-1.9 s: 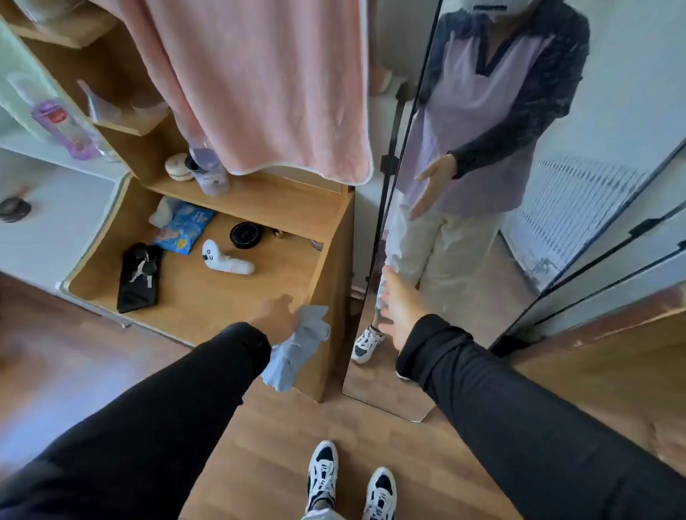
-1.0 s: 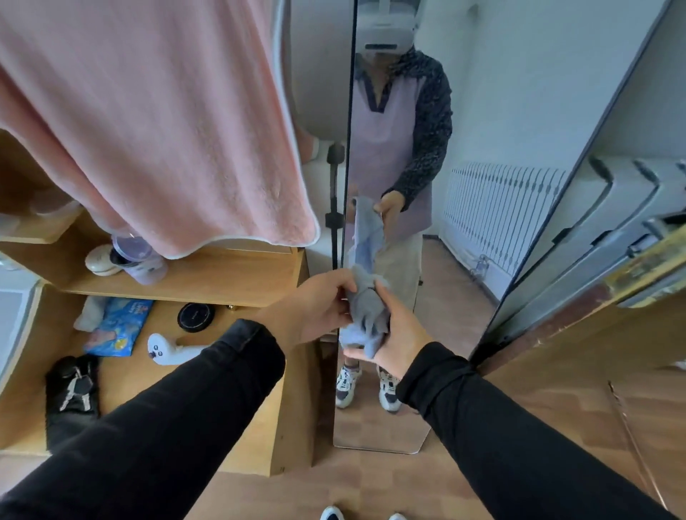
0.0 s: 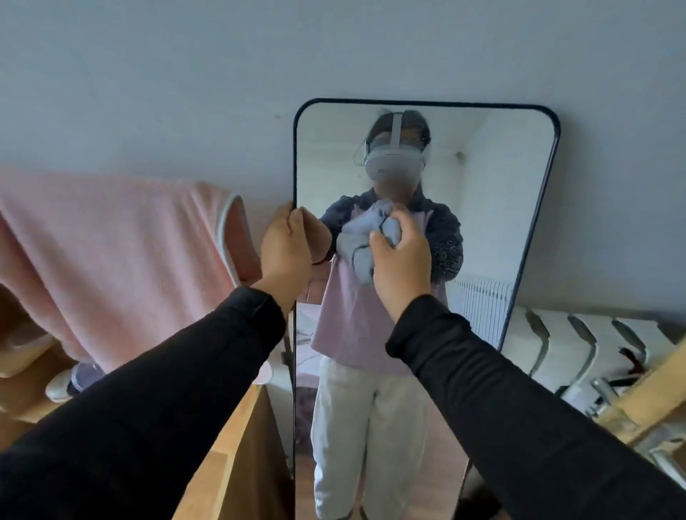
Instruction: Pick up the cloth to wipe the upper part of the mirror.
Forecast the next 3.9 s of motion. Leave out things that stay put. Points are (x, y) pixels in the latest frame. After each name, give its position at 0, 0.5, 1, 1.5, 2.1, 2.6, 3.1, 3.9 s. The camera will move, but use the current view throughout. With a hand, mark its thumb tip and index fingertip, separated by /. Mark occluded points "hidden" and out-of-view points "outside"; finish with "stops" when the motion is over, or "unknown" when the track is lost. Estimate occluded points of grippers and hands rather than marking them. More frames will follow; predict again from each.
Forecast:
light blue cleaning cloth: (367, 244) (342, 177) (347, 133) (324, 124) (370, 121) (447, 127) (457, 125) (458, 170)
left hand: (291, 210)/(298, 211) (291, 197)/(304, 215) (292, 189)/(299, 207) (291, 148)/(311, 150) (290, 149)/(303, 170) (290, 149)/(309, 171) (290, 153)/(306, 171) (284, 145)/(297, 161)
right hand: (375, 231)/(380, 214) (351, 187)/(353, 157) (331, 180)/(329, 148) (326, 154)/(312, 134) (362, 154)/(361, 121) (415, 167)/(435, 125) (444, 175)/(447, 127) (441, 209)/(449, 167)

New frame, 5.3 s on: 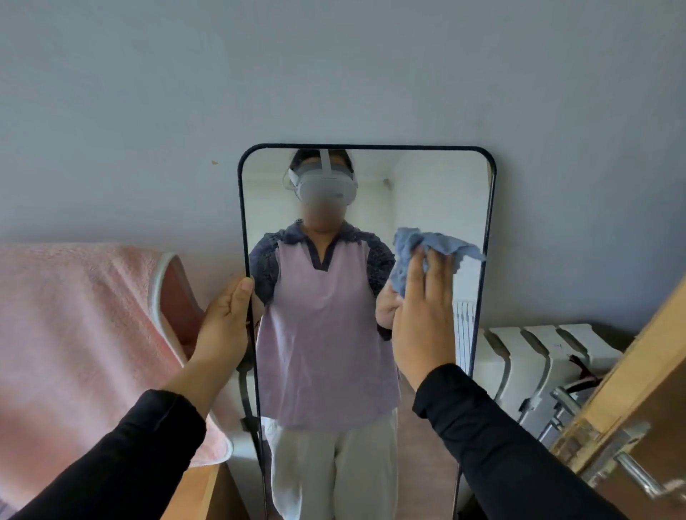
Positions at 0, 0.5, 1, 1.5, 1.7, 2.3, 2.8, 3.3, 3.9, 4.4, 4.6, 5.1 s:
light blue cleaning cloth: (431, 255) (411, 253) (406, 258) (407, 271) (326, 276) (324, 294) (369, 317) (346, 333) (345, 339) (329, 354) (342, 353) (377, 363)
left hand: (245, 279)/(254, 310) (245, 277)/(252, 315) (245, 292)/(255, 322) (246, 297)/(258, 327) (247, 300)/(262, 324) (246, 298)/(264, 321) (246, 299)/(256, 330) (247, 298)/(256, 331) (251, 356)/(264, 351) (252, 359)/(259, 365) (254, 359)/(267, 362) (255, 358)/(269, 356)
right hand: (414, 293)/(424, 251) (386, 294)/(401, 250) (392, 302)/(394, 251) (401, 312)/(404, 264) (327, 328)/(310, 279) (325, 355)/(308, 304) (368, 365)/(366, 316) (354, 385)/(341, 337) (349, 391)/(338, 347) (347, 399)/(329, 367) (340, 403)/(335, 364) (387, 418)/(381, 372)

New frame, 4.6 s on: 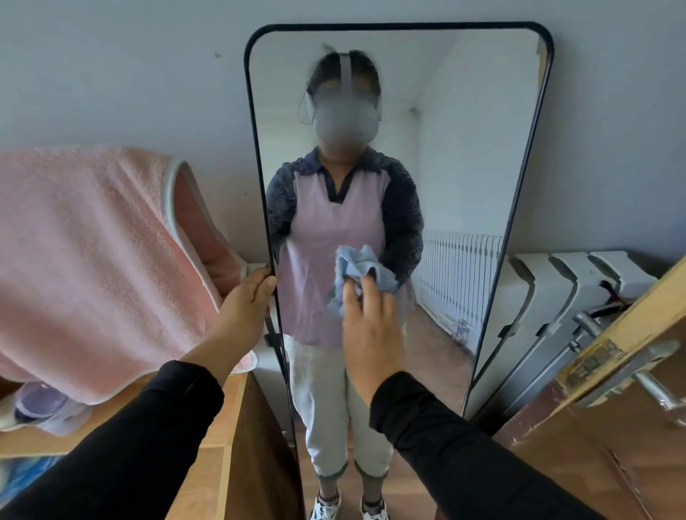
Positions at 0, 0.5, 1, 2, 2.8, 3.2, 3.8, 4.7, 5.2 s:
light blue cleaning cloth: (360, 274) (396, 285) (420, 288) (377, 308) (449, 309) (426, 312) (318, 338) (410, 345) (452, 352)
left hand: (273, 277)/(286, 281) (274, 276)/(288, 275) (271, 277)/(287, 275) (272, 277)/(292, 276) (270, 299)/(275, 283) (271, 338)/(283, 336) (278, 333)/(286, 341) stops
right hand: (359, 321)/(354, 285) (404, 336)/(400, 294) (430, 335)/(421, 298) (396, 352)/(377, 317) (442, 346)/(445, 315) (417, 343)/(417, 318) (312, 363)/(308, 353) (383, 366)/(408, 348) (444, 378)/(462, 355)

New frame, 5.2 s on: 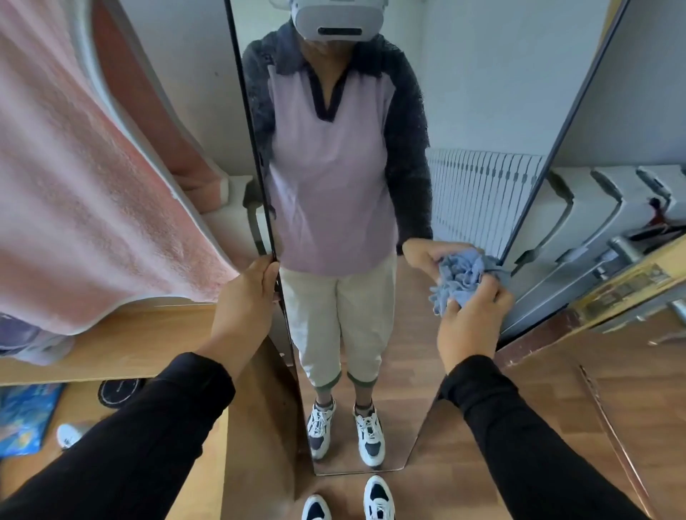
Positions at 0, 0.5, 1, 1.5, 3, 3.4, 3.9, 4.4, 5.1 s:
light blue cleaning cloth: (465, 279) (459, 290) (395, 292) (389, 290) (303, 322) (399, 311) (455, 318) (436, 300) (446, 333)
left hand: (271, 262)/(281, 262) (272, 263)/(279, 264) (276, 264)/(285, 265) (277, 292)/(290, 313) (277, 292)/(290, 309) (282, 300)/(299, 308) (287, 324)/(298, 325) (287, 325)/(294, 322) (288, 334)/(304, 345)
right hand: (454, 306)/(476, 282) (449, 315)/(457, 287) (395, 324)/(391, 291) (374, 318)/(386, 288) (291, 341)/(292, 313) (381, 336)/(407, 312) (450, 344)/(464, 316) (436, 316)/(446, 296) (450, 348)/(458, 330)

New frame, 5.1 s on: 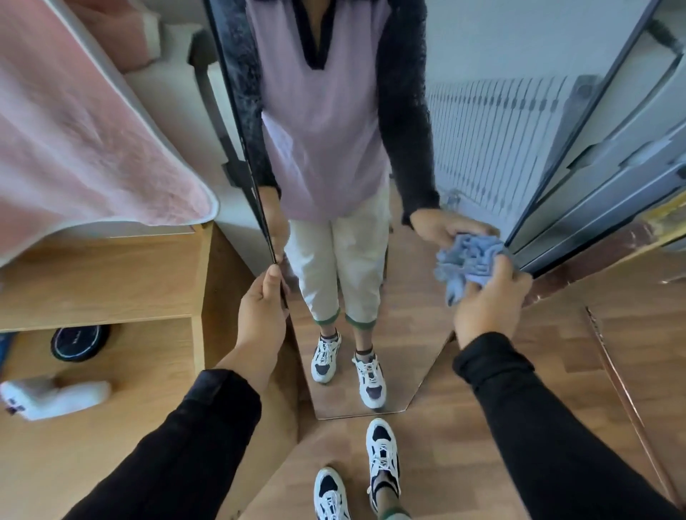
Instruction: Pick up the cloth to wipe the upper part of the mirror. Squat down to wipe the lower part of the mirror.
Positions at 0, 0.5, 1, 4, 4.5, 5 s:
light blue cleaning cloth: (469, 264) (360, 275) (364, 291) (333, 327) (341, 333) (406, 325)
left hand: (275, 267)/(296, 277) (276, 279)/(279, 271) (288, 307)/(304, 315) (289, 319)/(304, 319) (294, 336)/(305, 329) (297, 343)/(298, 328)
right hand: (474, 281)/(485, 259) (358, 296)/(357, 275) (352, 317)/(361, 292) (336, 341)/(329, 324) (347, 346)/(338, 329) (386, 341)/(403, 325)

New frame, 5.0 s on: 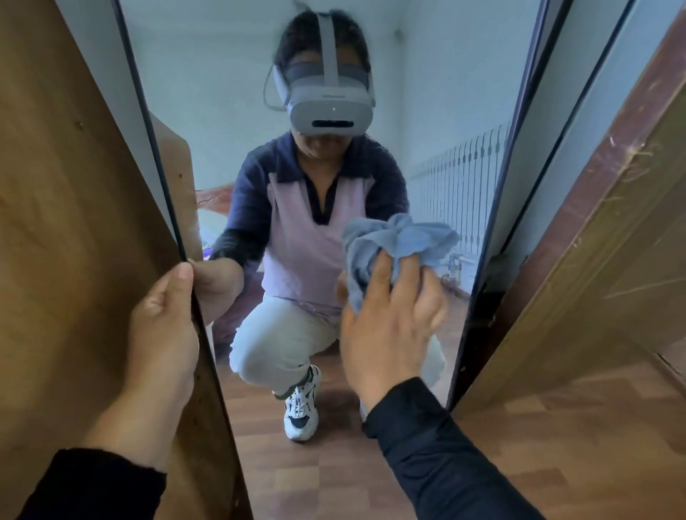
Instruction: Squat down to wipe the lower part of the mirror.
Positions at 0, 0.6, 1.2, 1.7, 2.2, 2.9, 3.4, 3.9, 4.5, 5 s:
light blue cleaning cloth: (394, 253) (398, 271) (393, 252) (425, 264) (399, 289) (282, 316) (256, 332) (357, 336) (395, 348) (434, 329)
left hand: (182, 266)/(198, 255) (198, 319)/(213, 308) (195, 318)/(211, 308) (207, 348)/(220, 339) (209, 349)/(221, 344) (213, 370)/(226, 360) (216, 382)/(234, 367) (216, 385)/(221, 376) (213, 384)/(225, 375) (215, 384)/(229, 378)
right hand: (363, 294)/(390, 250) (403, 316)/(403, 271) (401, 286)/(392, 240) (419, 304)/(430, 254) (369, 327)/(405, 287) (299, 353)/(277, 307) (263, 376)/(250, 323) (363, 372)/(354, 333) (402, 389)/(405, 357) (442, 358)/(446, 328)

